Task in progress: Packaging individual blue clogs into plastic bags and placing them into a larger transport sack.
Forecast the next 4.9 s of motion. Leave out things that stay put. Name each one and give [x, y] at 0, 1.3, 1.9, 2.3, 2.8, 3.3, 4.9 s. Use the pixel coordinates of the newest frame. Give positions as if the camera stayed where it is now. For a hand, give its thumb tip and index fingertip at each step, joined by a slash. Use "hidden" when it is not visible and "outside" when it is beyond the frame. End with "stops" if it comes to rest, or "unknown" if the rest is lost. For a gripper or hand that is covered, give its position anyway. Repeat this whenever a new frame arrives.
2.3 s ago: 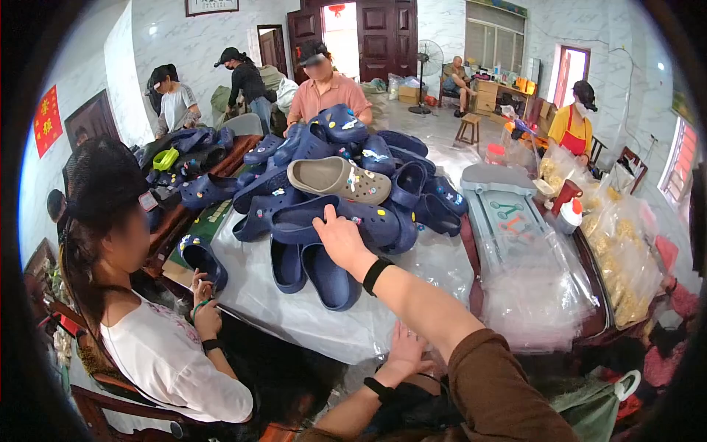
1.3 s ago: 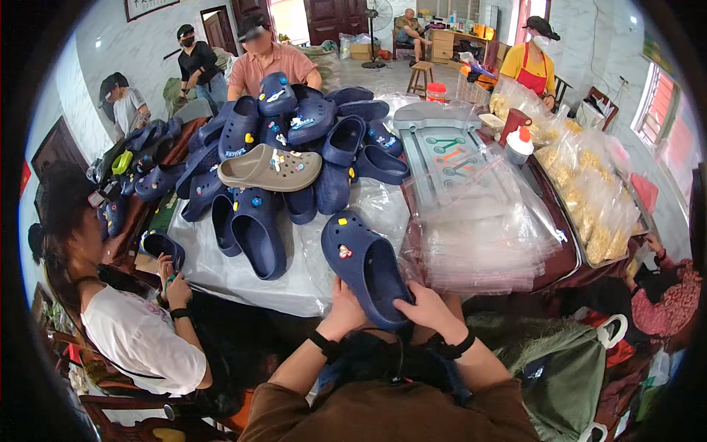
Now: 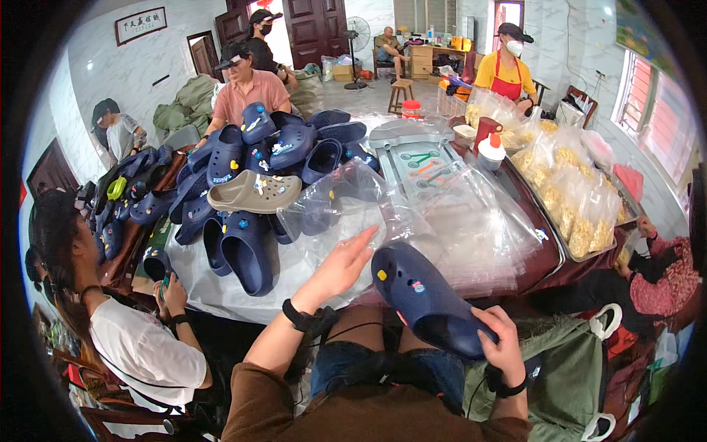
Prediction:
navy clog with red-white and yellow charms: [429, 298] [353, 251] [349, 243] [371, 238] [368, 251] [366, 255] [348, 240]
navy clog with blue flower charm: [245, 252] [245, 252] [245, 252] [245, 252] [245, 252] [245, 252] [273, 225]
clear plastic bag: [348, 219] [340, 241] [332, 241] [348, 244] [343, 239] [364, 253] [352, 237]
left hand: [372, 251]/[376, 228] [350, 298]/[345, 271] [346, 310]/[356, 285] [325, 310]/[333, 290] [308, 286]/[313, 271] [367, 313]/[387, 317] [286, 313]/[269, 303]
right hand: [482, 334]/[476, 310] [368, 305]/[392, 266] [375, 294]/[380, 255] [401, 286]/[404, 249] [397, 296]/[406, 261] [368, 318]/[392, 280] [350, 305]/[344, 272]

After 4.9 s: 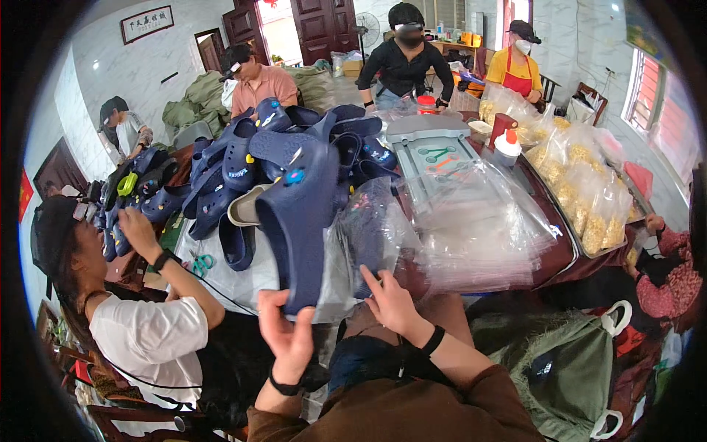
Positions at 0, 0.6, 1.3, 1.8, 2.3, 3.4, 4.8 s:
navy clog with red-white and yellow charms: [370, 234] [368, 214] [375, 238] [375, 239] [376, 223] [388, 229] [406, 235]
navy clog with blue flower charm: [298, 219] [397, 239] [421, 247] [441, 344] [438, 305] [368, 254] [374, 251]
clear plastic bag: [373, 232] [365, 217] [368, 240] [378, 239] [378, 231] [375, 239] [385, 243]
left hand: [311, 307]/[294, 298] [368, 299]/[365, 287] [389, 304]/[383, 279] [388, 286]/[379, 279] [390, 289]/[380, 287] [396, 328]/[370, 288] [342, 286]/[313, 265]
right hand: [371, 300]/[366, 266] [390, 284]/[380, 270] [451, 272]/[423, 272] [508, 367]/[484, 320] [461, 352]/[471, 302] [433, 282]/[438, 274] [392, 319]/[405, 278]

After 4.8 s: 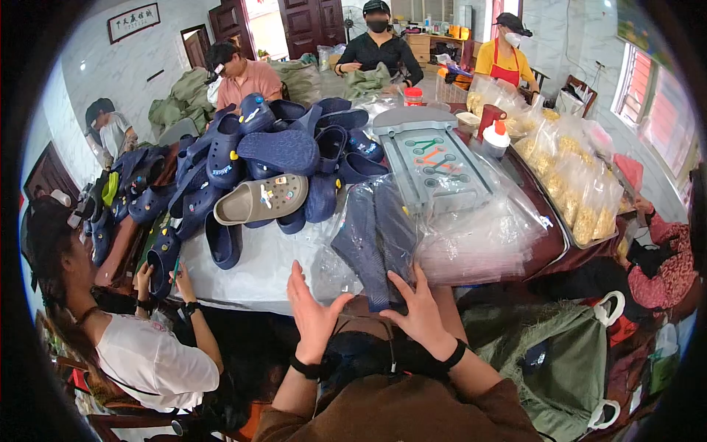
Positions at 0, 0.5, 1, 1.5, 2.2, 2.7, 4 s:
navy clog with red-white and yellow charms: [393, 229] [385, 229] [383, 227] [393, 239] [595, 347] [555, 357] hidden
navy clog with blue flower charm: [361, 245] [358, 246] [358, 238] [373, 255] [579, 356] [543, 367] hidden
clear plastic bag: [372, 238] [369, 239] [368, 233] [381, 246] [586, 350] [549, 363] hidden
left hand: [330, 282]/[299, 262] [329, 300]/[339, 292] [357, 299]/[355, 283] [364, 330]/[371, 337] [350, 326]/[361, 328] [359, 322]/[368, 326] [365, 329]/[373, 330]
right hand: [381, 314]/[393, 272] [383, 309]/[398, 275] [363, 289]/[410, 240] [386, 301]/[407, 259] [606, 370]/[609, 350] [549, 384]/[554, 362] [532, 336]/[528, 341]

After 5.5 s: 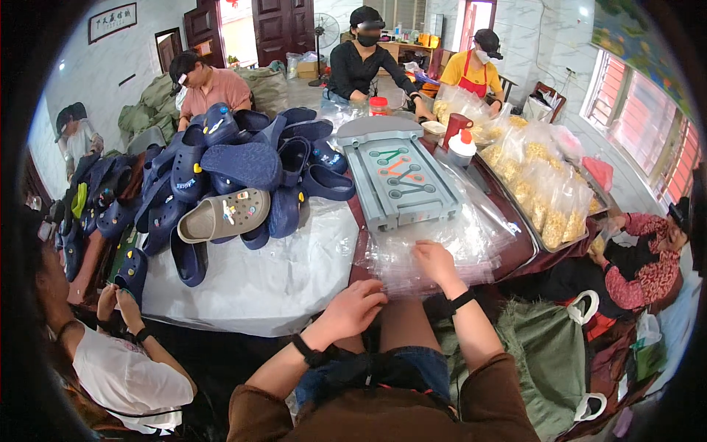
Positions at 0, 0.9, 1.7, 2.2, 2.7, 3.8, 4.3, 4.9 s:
clear plastic bag: [425, 254] [381, 293] [319, 294] [294, 295] [310, 281] [306, 284] [292, 274] [302, 272]
navy clog with white and yellow charms: [242, 165] [242, 165] [242, 165] [243, 165] [339, 186] [363, 250] [396, 260] [386, 306]
left hand: [377, 309]/[382, 297] [371, 340]/[346, 329] [317, 336]/[318, 331] [316, 342]/[317, 336] [318, 332]/[317, 328] [314, 329]/[305, 326] [296, 323]/[284, 307] [319, 311]/[304, 288]
right hand: [410, 253]/[413, 250] [376, 326]/[365, 314] [283, 211]/[293, 178] [260, 193]/[266, 155] [398, 153]/[394, 153] [378, 293]/[383, 283] [455, 313]/[444, 288] [435, 347]/[434, 330]

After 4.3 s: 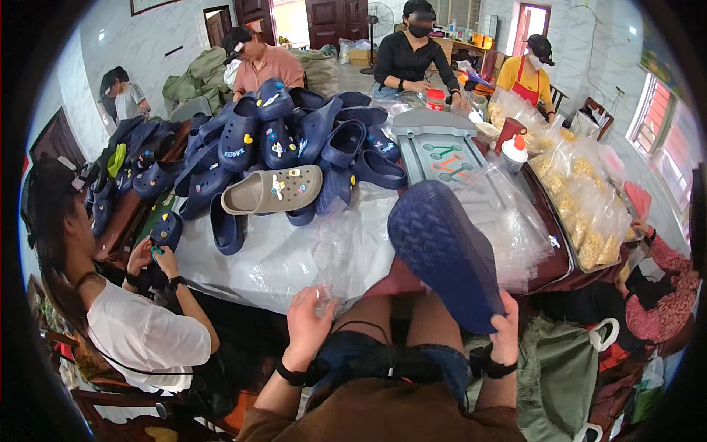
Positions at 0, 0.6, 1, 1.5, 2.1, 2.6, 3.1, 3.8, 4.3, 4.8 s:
clear plastic bag: [337, 254] [348, 254] [356, 257] [363, 267] [406, 269] [367, 251] [374, 249] [377, 241] [375, 242] [368, 242]
navy clog with white and yellow charms: [444, 254] [428, 299] [426, 314] [421, 304] [421, 263] [386, 248] [403, 231] [407, 230] [409, 229] [406, 224]
navy clog with yellow heart charm: [335, 190] [335, 190] [335, 190] [335, 190] [335, 190] [335, 190] [335, 190] [340, 184] [343, 152] [285, 159]
left hand: [333, 303]/[323, 286] [358, 294]/[348, 269] [378, 297]/[372, 265] [412, 311]/[418, 273] [412, 347]/[428, 317] [347, 294]/[344, 281] [325, 295]/[330, 283] [352, 209]/[327, 179] [334, 175]/[307, 158] [230, 140]/[225, 130]
right hand: [491, 316]/[484, 290] [466, 347]/[467, 329] [451, 353]/[458, 342] [460, 333]/[451, 327] [420, 308]/[428, 299] [372, 313]/[389, 283] [392, 280]/[409, 260] [388, 281]/[409, 263] [384, 281]/[404, 263] [387, 275]/[402, 263]

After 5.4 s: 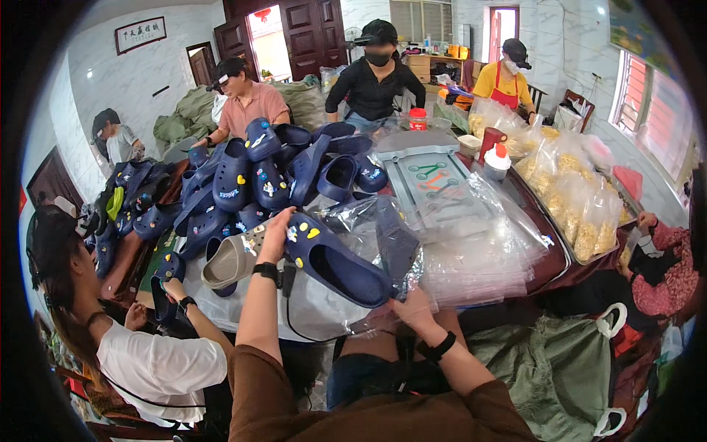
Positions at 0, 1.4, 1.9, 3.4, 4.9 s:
clear plastic bag: [370, 254] [360, 229] [369, 244] [368, 243] [368, 258]
navy clog with yellow heart charm: [335, 261] [380, 275] [443, 281] [425, 336] [358, 260]
left hand: [291, 210]/[297, 207] [381, 294]/[375, 274] [413, 307]/[403, 277] [392, 294]/[395, 284] [380, 332]/[357, 297]
right hand: [389, 299]/[401, 281] [396, 327]/[405, 290] [458, 339]/[470, 295] [456, 364]/[448, 320] [410, 313]/[425, 290]

